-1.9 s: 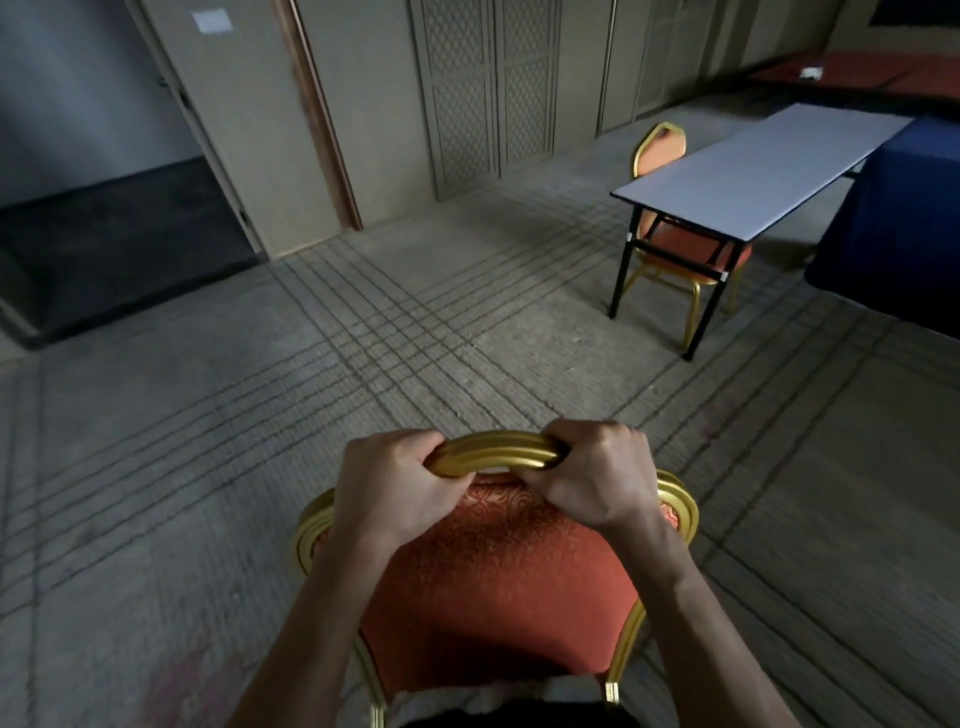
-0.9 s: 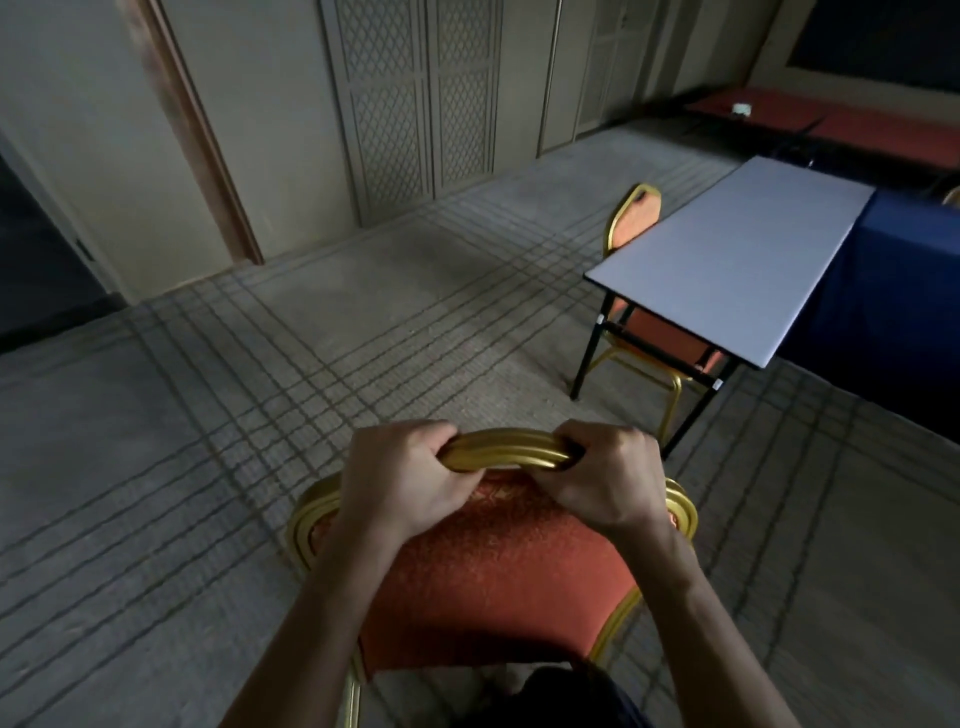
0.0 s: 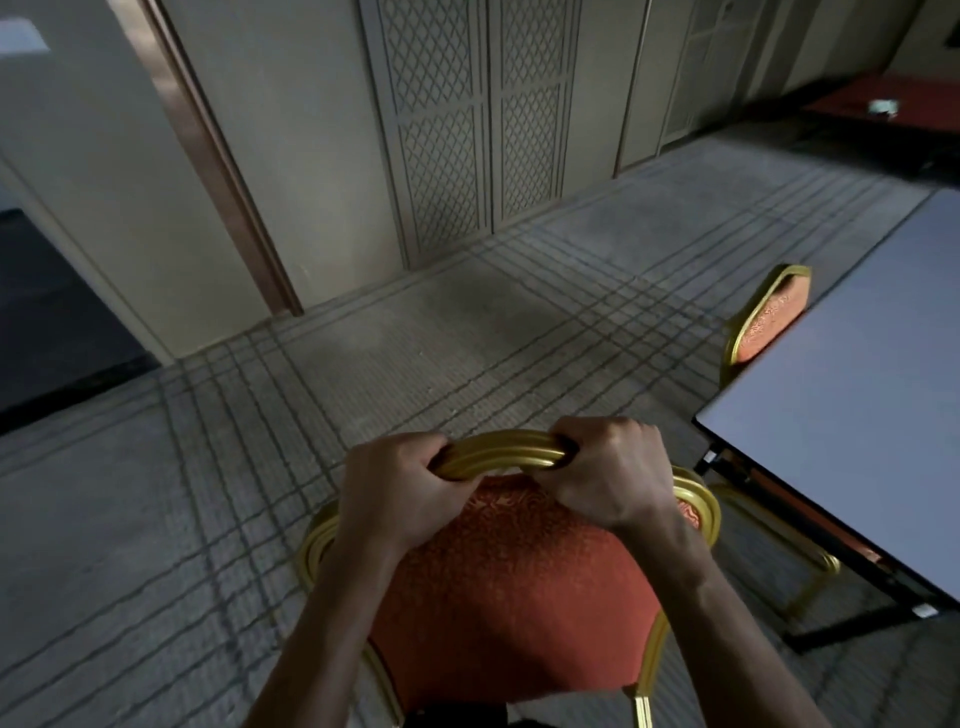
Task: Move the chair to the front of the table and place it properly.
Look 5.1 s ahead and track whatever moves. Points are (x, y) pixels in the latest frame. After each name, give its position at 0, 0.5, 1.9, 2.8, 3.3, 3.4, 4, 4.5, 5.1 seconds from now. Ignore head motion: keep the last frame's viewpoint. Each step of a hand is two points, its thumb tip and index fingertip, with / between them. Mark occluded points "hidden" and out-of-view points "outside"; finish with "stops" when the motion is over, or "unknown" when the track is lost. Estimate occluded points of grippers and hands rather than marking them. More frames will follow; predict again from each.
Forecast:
red banquet chair with gold frame: (510, 570) (491, 280) (627, 126) (767, 119) (837, 128) (853, 130) (875, 161) (869, 165) (814, 168)
left hand: (483, 461)/(446, 468) (488, 256)/(463, 261) (640, 121)/(628, 124) (790, 118)/(782, 117) (865, 124)/(861, 130) (880, 129)/(879, 134) (889, 175)/(899, 168) (889, 174)/(896, 174) (821, 176)/(830, 179)
right hand: (529, 456)/(561, 458) (522, 251)/(545, 263) (654, 121)/(668, 132) (802, 118)/(808, 128) (871, 134)/(870, 146) (886, 137)/(884, 148) (893, 171)/(885, 181) (889, 173)/(886, 185) (819, 172)/(823, 183)

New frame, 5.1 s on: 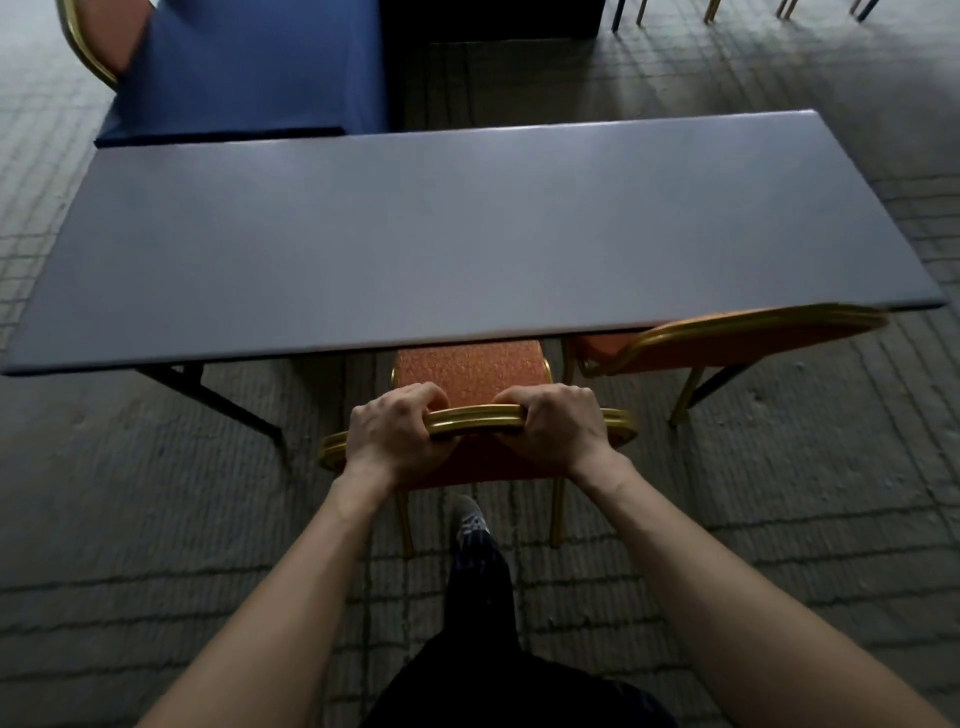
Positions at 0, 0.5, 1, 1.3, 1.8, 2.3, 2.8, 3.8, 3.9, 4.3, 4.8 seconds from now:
red banquet chair with gold frame: (477, 435) (474, 530) (477, 587) (485, 612) (488, 568) (490, 516) (489, 432) (504, 330) (503, 330) (493, 332) (495, 319)
left hand: (460, 420)/(446, 406) (467, 576)/(462, 545) (465, 643)/(454, 602) (407, 661)/(407, 650) (445, 591)/(458, 596) (455, 565)/(467, 554) (459, 451)/(473, 449) (466, 320)/(470, 319) (469, 321)/(473, 320) (457, 306)/(482, 326) (566, 305)/(609, 320)
right hand: (483, 419)/(492, 401) (490, 567)/(482, 534) (493, 655)/(500, 591) (502, 681)/(505, 640) (564, 582)/(526, 595) (555, 544)/(529, 546) (554, 438)/(528, 448) (547, 316)/(533, 331) (548, 317)/(533, 331) (554, 307)/(530, 332) (690, 335)/(652, 333)

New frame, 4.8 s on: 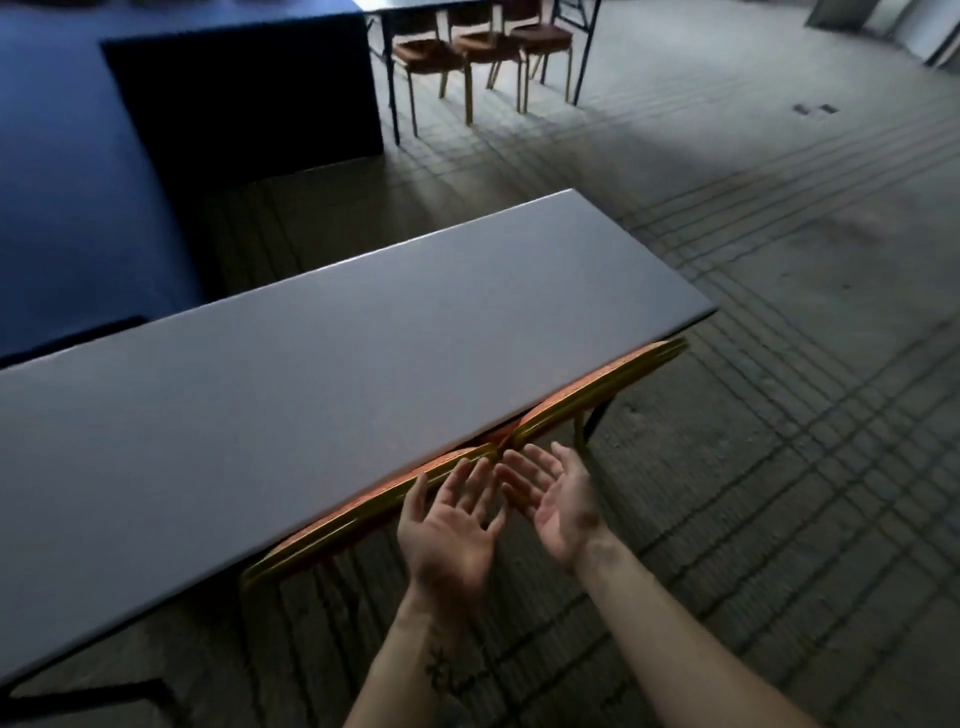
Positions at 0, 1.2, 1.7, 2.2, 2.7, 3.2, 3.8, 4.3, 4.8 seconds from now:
left hand: (433, 471)/(479, 461) outside outside (949, 18)/outside outside outside outside outside outside
right hand: (553, 446)/(522, 450) outside outside outside (949, 4)/(927, 5) outside outside outside outside

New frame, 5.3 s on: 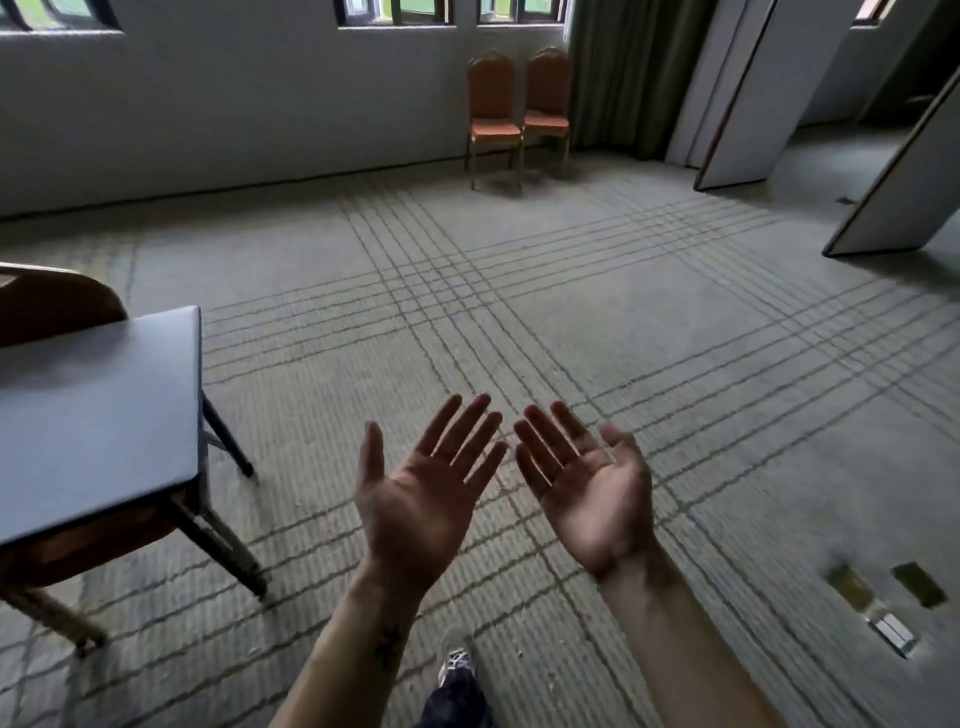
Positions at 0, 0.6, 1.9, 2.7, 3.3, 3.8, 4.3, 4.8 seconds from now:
left hand: (389, 418)/(476, 404) (452, 193)/(497, 201) (412, 68)/(433, 75) (386, 37)/(402, 44) (383, 25)/(396, 32) (381, 25)/(393, 30) (395, 14)/(406, 20) (423, 11)/(433, 18)
right hand: (589, 426)/(546, 414) (556, 216)/(533, 215) (462, 81)/(451, 83) (428, 41)/(421, 46) (419, 34)/(413, 38) (415, 31)/(410, 36) (425, 23)/(421, 27) (448, 19)/(446, 22)

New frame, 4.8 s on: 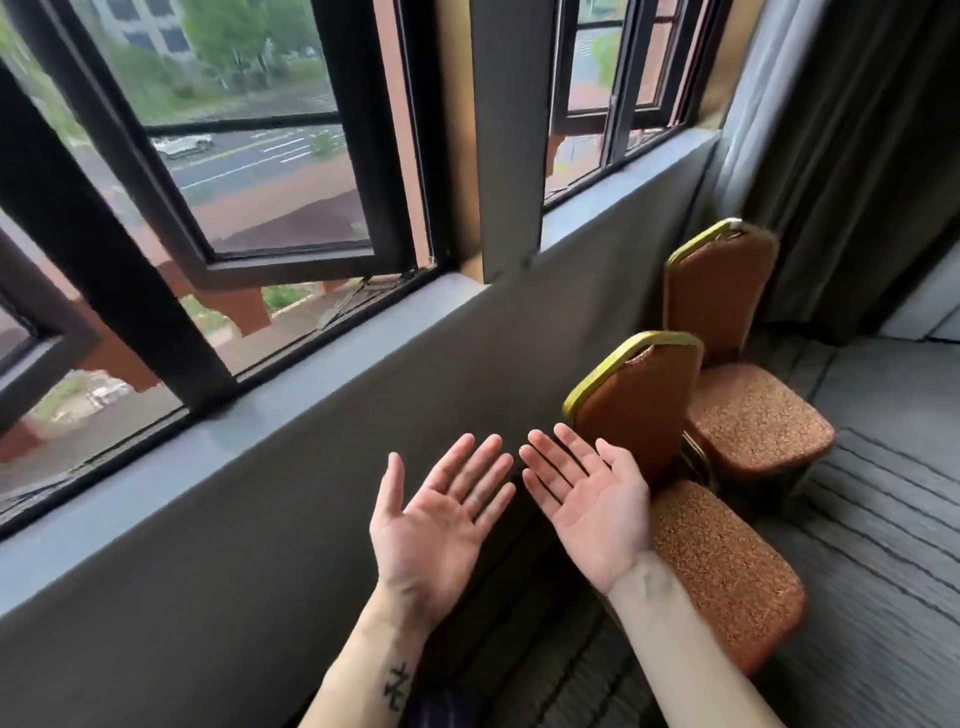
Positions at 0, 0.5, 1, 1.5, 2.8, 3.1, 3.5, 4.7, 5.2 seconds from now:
red banquet chair with gold frame: (675, 495) (675, 495) (675, 495) (675, 495) (675, 495) (675, 495) (768, 620) (771, 641) (789, 669)
left hand: (404, 451)/(473, 443) (513, 286)/(555, 306) (585, 267)/(615, 294) (623, 282)/(645, 309) (832, 320)/(858, 356) (926, 351)/outside outside outside outside
right hand: (596, 447)/(556, 433) (626, 322)/(603, 314) (672, 317)/(656, 314) (673, 341)/(661, 337) (822, 394)/(831, 392) (868, 422)/(919, 427) (942, 471)/outside outside outside

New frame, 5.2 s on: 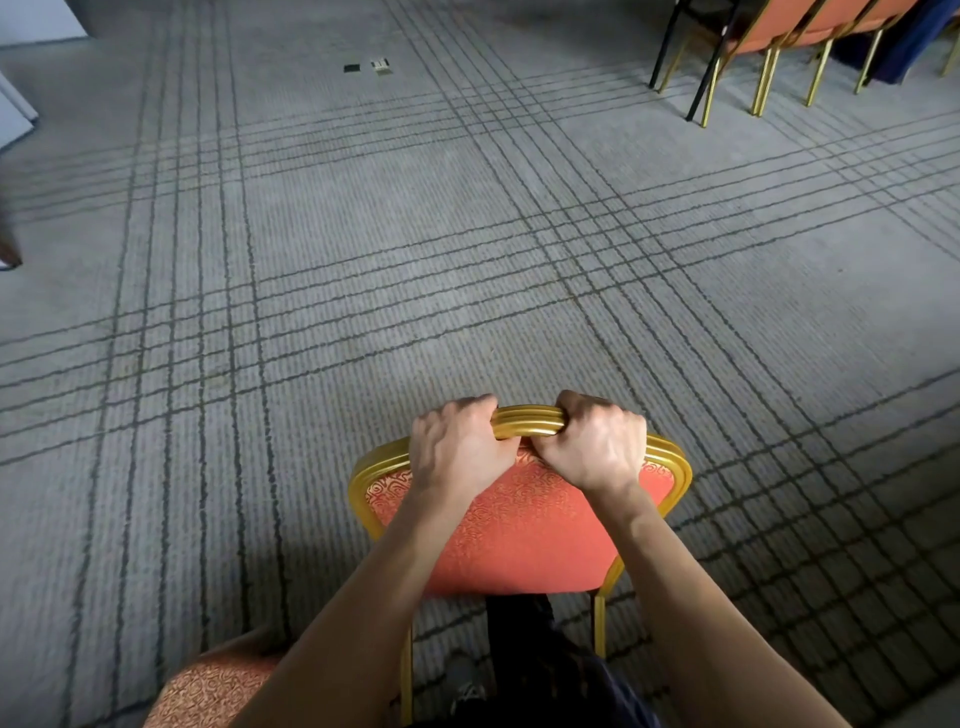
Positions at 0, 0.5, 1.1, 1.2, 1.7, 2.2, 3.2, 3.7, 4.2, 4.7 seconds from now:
red banquet chair with gold frame: (519, 510) (518, 375) (492, 202) (484, 167) (467, 46) outside outside outside outside outside
left hand: (506, 422)/(486, 424) (502, 314)/(475, 305) (469, 164)/(450, 158) (467, 129)/(446, 128) (460, 14)/(441, 0) outside outside outside outside outside
right hand: (539, 424)/(567, 432) (516, 304)/(543, 309) (497, 165)/(524, 166) (491, 136)/(515, 133) (485, 15)/(504, 7) outside outside outside outside outside

